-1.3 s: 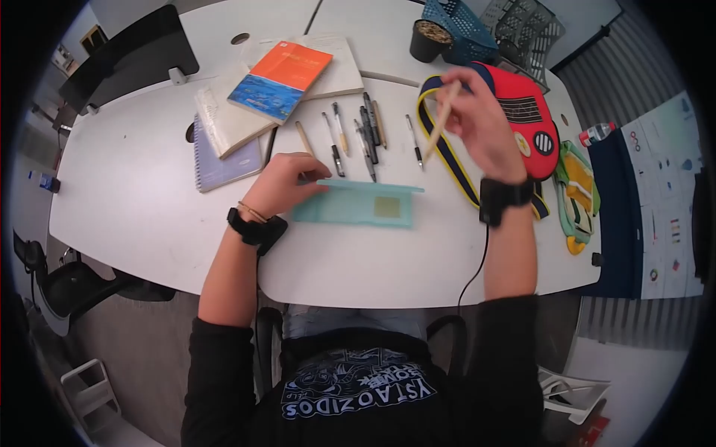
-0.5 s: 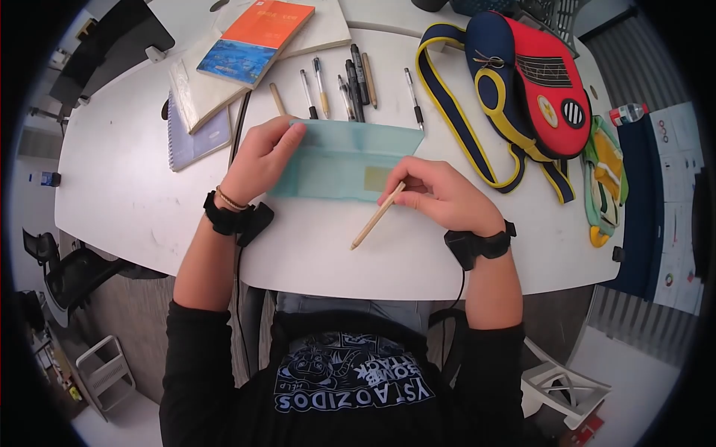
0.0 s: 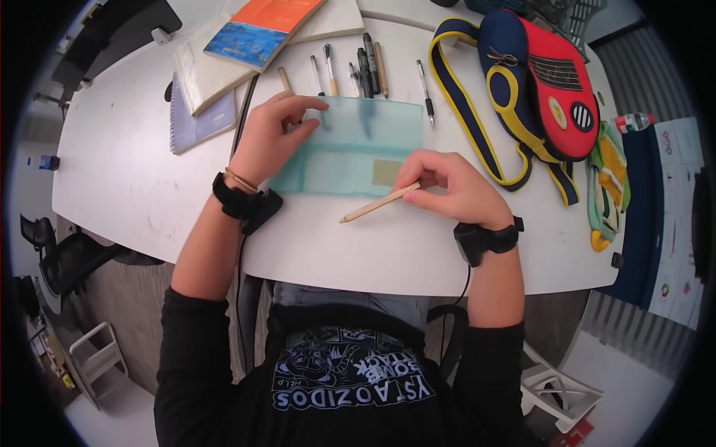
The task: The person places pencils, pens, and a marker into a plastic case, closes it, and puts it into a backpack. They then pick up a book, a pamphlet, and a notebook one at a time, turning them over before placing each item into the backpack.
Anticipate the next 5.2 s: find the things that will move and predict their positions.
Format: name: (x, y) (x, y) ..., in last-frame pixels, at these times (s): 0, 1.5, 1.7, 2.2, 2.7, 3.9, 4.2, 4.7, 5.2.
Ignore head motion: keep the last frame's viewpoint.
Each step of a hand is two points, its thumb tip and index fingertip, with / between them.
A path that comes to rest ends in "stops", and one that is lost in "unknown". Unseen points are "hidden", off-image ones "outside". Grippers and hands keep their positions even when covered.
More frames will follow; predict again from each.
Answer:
wooden pencil: (380, 202) (378, 136) (378, 135) (378, 137) (375, 150) (368, 146) (369, 147) stops
wooden pencil: (285, 82) (285, 82) (285, 82) (285, 82) (285, 82) (285, 82) (285, 92) (278, 79) (301, 83)
left hand: (310, 125)/(320, 108) (324, 142)/(326, 133) (325, 139)/(327, 132) (328, 138)/(328, 132) (324, 153)/(326, 146) (265, 91)/(274, 94) (285, 118)/(291, 111) (271, 111)/(274, 103) (282, 115)/(288, 99)
right hand: (408, 200)/(407, 192) (426, 149)/(428, 132) (427, 148)/(429, 134) (424, 147)/(427, 136) (417, 158)/(419, 151) (417, 159)/(413, 155) (419, 161)/(416, 155) (417, 160)/(417, 156) (421, 156)/(422, 151)

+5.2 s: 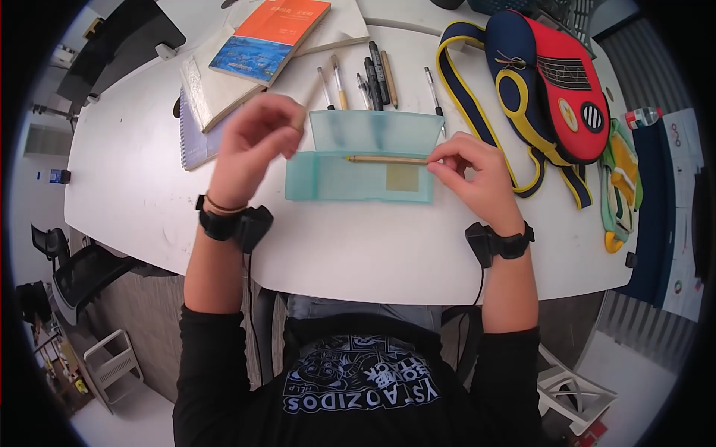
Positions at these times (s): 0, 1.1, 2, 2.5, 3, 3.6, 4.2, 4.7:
wooden pencil: (310, 98) (389, 151) stops
left hand: (292, 132)/(297, 116) (343, 163)/(345, 151) (338, 155)/(342, 144) (337, 157)/(341, 147) (338, 157)/(342, 150) (336, 151)/(342, 138) (333, 150)/(336, 144) (336, 153)/(339, 151)
right hand: (434, 167)/(435, 162) (439, 160)/(434, 150) (439, 162)/(438, 147) (439, 163)/(437, 150) (440, 164)/(439, 150) stops

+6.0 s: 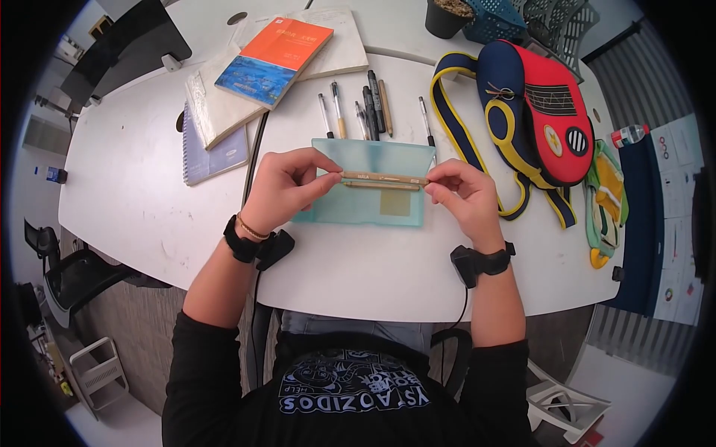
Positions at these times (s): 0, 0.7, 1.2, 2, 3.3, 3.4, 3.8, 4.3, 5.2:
translucent teal pencil case: (365, 184) (365, 184) (365, 184) (365, 184) (365, 184) (365, 184) (358, 188) (348, 196) (351, 194)
wooden pencil: (386, 108) (386, 108) (386, 108) (386, 108) (386, 108) (386, 108) (386, 108) (386, 108) (413, 109)
left hand: (333, 180)/(334, 175) (331, 180)/(333, 172) (335, 191)/(336, 187) (333, 197)/(336, 193) (299, 160)/(299, 157) (291, 151)/(286, 149) (311, 178)/(306, 170) (298, 186)/(299, 177) (306, 181)/(300, 175)
right hand: (429, 189)/(429, 180) (430, 190)/(431, 181) (424, 200)/(425, 192) (420, 200)/(420, 194) (428, 188)/(429, 187) (438, 179)/(440, 178) (425, 169)/(403, 147) (415, 173)/(384, 146) (428, 166)/(412, 135)

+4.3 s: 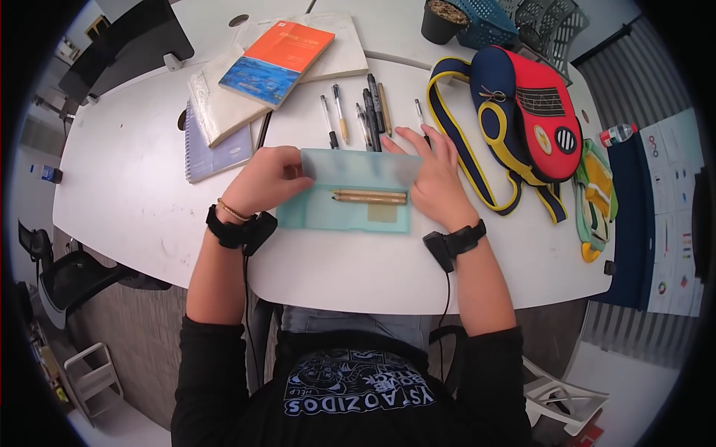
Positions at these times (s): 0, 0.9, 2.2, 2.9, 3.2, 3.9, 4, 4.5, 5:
translucent teal pencil case: (350, 192) (355, 190) (372, 176) stops
wooden pencil: (385, 110) (410, 110) (484, 164) (463, 173) (452, 181) (401, 196) (402, 197) (377, 166) (377, 168)
left hand: (302, 183)/(302, 174) (310, 177)/(304, 172) (325, 166)/(320, 159) (323, 170)/(318, 158) (313, 152)/(305, 146) (358, 200)/(363, 184) (358, 203)/(360, 188) (340, 173)/(338, 165) (334, 175)/(340, 163)
right hand: (413, 170)/(384, 145) (426, 164)/(410, 135) (521, 149)/(511, 137) (468, 160)/(460, 149) (464, 165)/(452, 166) (419, 208)/(401, 191) (421, 207)/(402, 192) (431, 176)/(427, 169) (423, 175)/(421, 174)

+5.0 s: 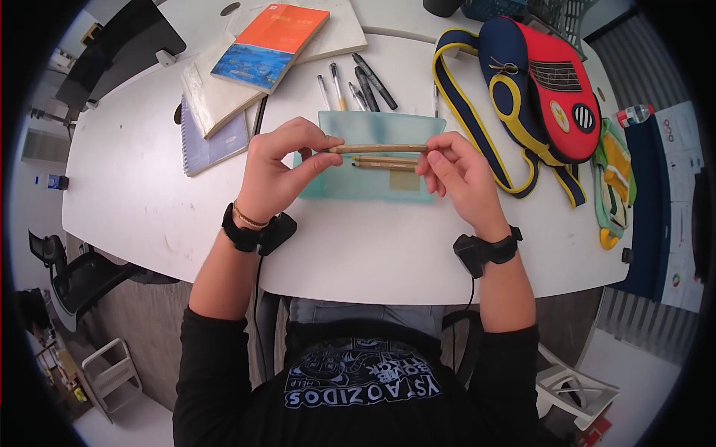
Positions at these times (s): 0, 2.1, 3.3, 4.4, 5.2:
wooden pencil: (378, 149) (391, 152) (389, 173) stops
left hand: (330, 159)/(336, 146) (330, 158)/(331, 151) (338, 182)/(350, 171) (333, 180)/(343, 171) (310, 150)/(313, 147)
right hand: (429, 155)/(427, 154) (443, 161)/(442, 153) (426, 179)/(429, 170) (457, 150)/(458, 135) (448, 159)/(448, 139)

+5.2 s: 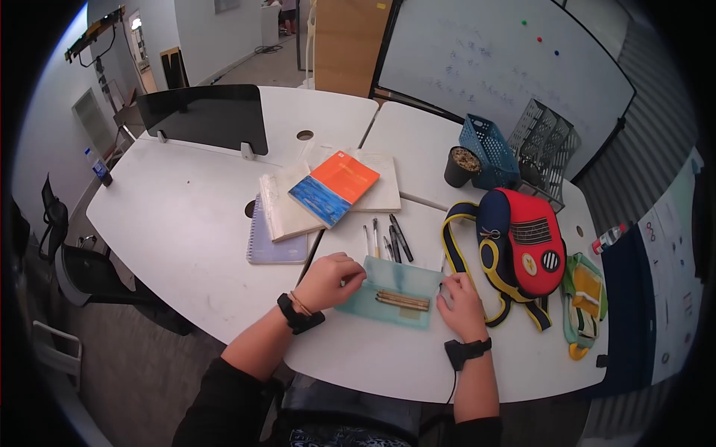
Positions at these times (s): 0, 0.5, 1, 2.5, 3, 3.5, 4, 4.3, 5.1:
clear pen with black grip: (442, 268) (446, 267) (477, 265) (406, 281) (406, 283) (407, 283) (408, 284) (408, 283) (400, 303)
left hand: (359, 278)/(361, 276) (364, 280)/(364, 279) (366, 286)/(370, 285) (368, 278)/(368, 274) (368, 276)/(366, 275) (369, 279)/(369, 274) (369, 280)/(374, 274) (369, 279)/(373, 274) (366, 301)/(370, 296)
right hand: (442, 297)/(444, 284) (450, 289)/(453, 286) (456, 284)/(471, 270) (436, 291)/(433, 286) (437, 291)/(434, 291) (440, 291)/(436, 291) (439, 293)/(437, 289) (438, 295)/(436, 290) (422, 313)/(430, 309)

